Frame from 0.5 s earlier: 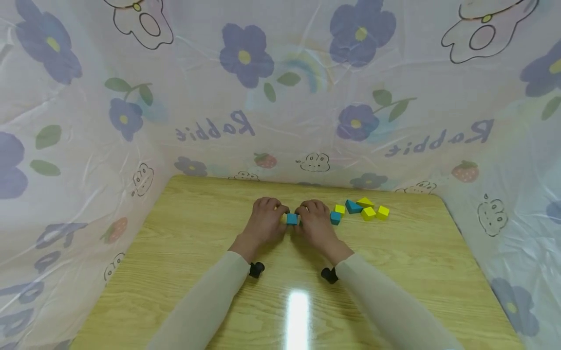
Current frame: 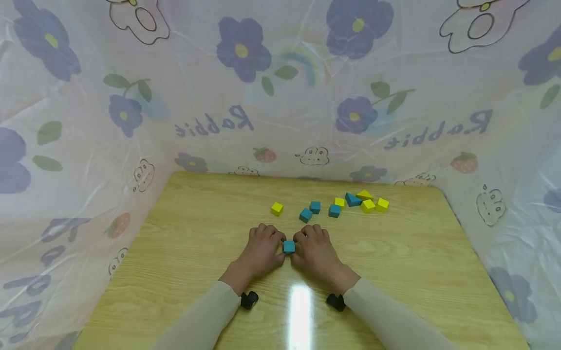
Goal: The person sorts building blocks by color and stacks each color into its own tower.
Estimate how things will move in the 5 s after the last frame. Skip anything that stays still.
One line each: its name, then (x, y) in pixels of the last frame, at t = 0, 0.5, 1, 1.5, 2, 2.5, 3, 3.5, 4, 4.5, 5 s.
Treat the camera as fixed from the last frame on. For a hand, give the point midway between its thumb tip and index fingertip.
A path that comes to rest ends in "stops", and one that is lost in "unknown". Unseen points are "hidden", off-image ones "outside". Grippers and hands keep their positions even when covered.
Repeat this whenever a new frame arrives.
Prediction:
blue cube block: (305, 215) (305, 215) (305, 215) (305, 215) (305, 215) (305, 214) (305, 215) (305, 236) (299, 247) stops
right hand: (296, 249) (295, 253) (295, 252) (294, 252) (309, 228) (313, 218) (313, 218) (313, 238) (306, 250) stops

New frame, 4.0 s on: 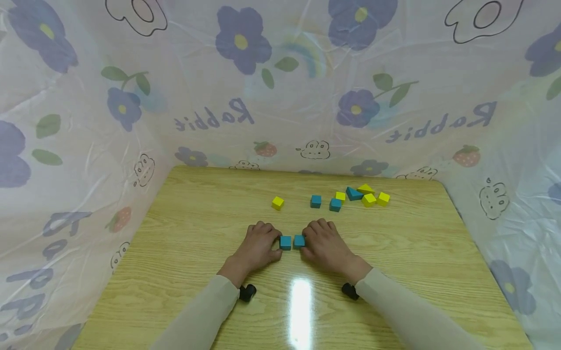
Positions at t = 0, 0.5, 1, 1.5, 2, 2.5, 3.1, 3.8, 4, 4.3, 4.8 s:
blue cube block: (316, 201) (316, 201) (316, 201) (316, 201) (316, 201) (315, 202) (307, 212) (288, 236) stops
right hand: (306, 244) (304, 244) (303, 244) (304, 235) (323, 199) (322, 203) (314, 214) (294, 238) stops

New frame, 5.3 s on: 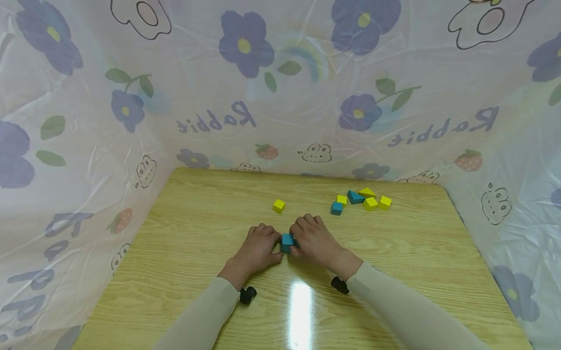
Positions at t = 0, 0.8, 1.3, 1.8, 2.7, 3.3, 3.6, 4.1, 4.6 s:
blue cube block: (337, 208) (337, 208) (337, 208) (337, 208) (336, 209) (332, 214) (328, 217) (307, 230) (300, 238)
right hand: (294, 242) (293, 237) (328, 207) (346, 208) (344, 213) (338, 215) (335, 217) (313, 234) (307, 241)

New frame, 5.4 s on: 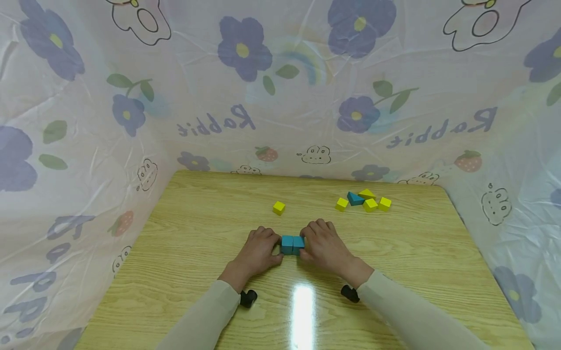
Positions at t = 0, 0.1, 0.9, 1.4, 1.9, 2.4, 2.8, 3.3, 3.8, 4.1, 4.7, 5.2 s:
blue triangular block: (354, 199) (354, 199) (354, 199) (352, 199) (352, 199) (352, 200) (349, 211) (345, 217) (346, 218) (343, 217) (305, 225) (291, 237)
right hand: (305, 245) (305, 245) (316, 223) (356, 204) (361, 205) (360, 208) (357, 214) (354, 213) (353, 218) (350, 217) (312, 227) (298, 239)

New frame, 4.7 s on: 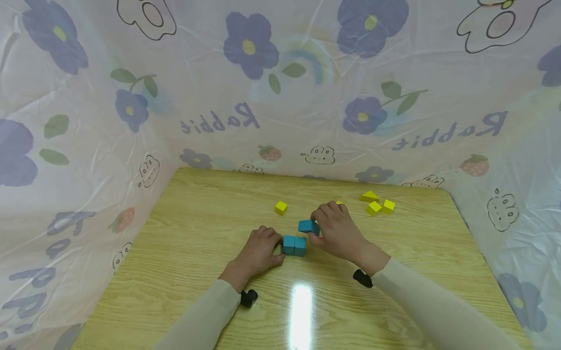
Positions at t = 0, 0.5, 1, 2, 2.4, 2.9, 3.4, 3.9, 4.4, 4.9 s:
blue triangular block: (309, 227) (294, 239) stops
left hand: (285, 251) (286, 251) (285, 251) (286, 252) (286, 251) (280, 248) (272, 214) (278, 206) (281, 210) (283, 209)
right hand: (315, 228) (301, 240) (300, 241) (300, 241) (299, 241) (306, 229) (302, 211) (288, 210) stops

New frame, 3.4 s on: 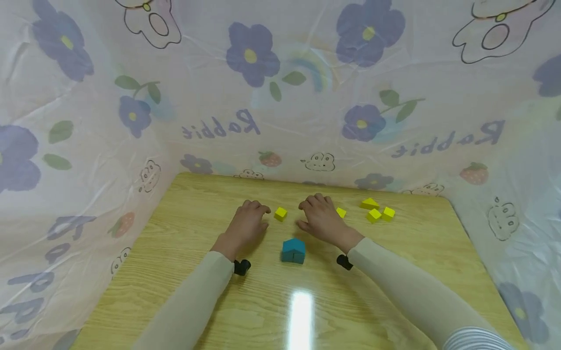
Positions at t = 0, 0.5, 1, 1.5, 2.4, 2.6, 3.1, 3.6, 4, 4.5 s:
yellow cube block: (280, 214) (280, 214) (280, 215) (284, 213) (344, 233) (346, 248) (331, 276) (349, 256) (351, 250) (352, 250)
left hand: (271, 220) (277, 211) (280, 215) (283, 214) (339, 234) (342, 249) (327, 275) (343, 257) (347, 251) (347, 252)
right hand: (301, 217) (288, 216) (290, 218) (291, 215) (350, 237) (353, 252) (339, 279) (354, 259) (356, 252) (356, 252)

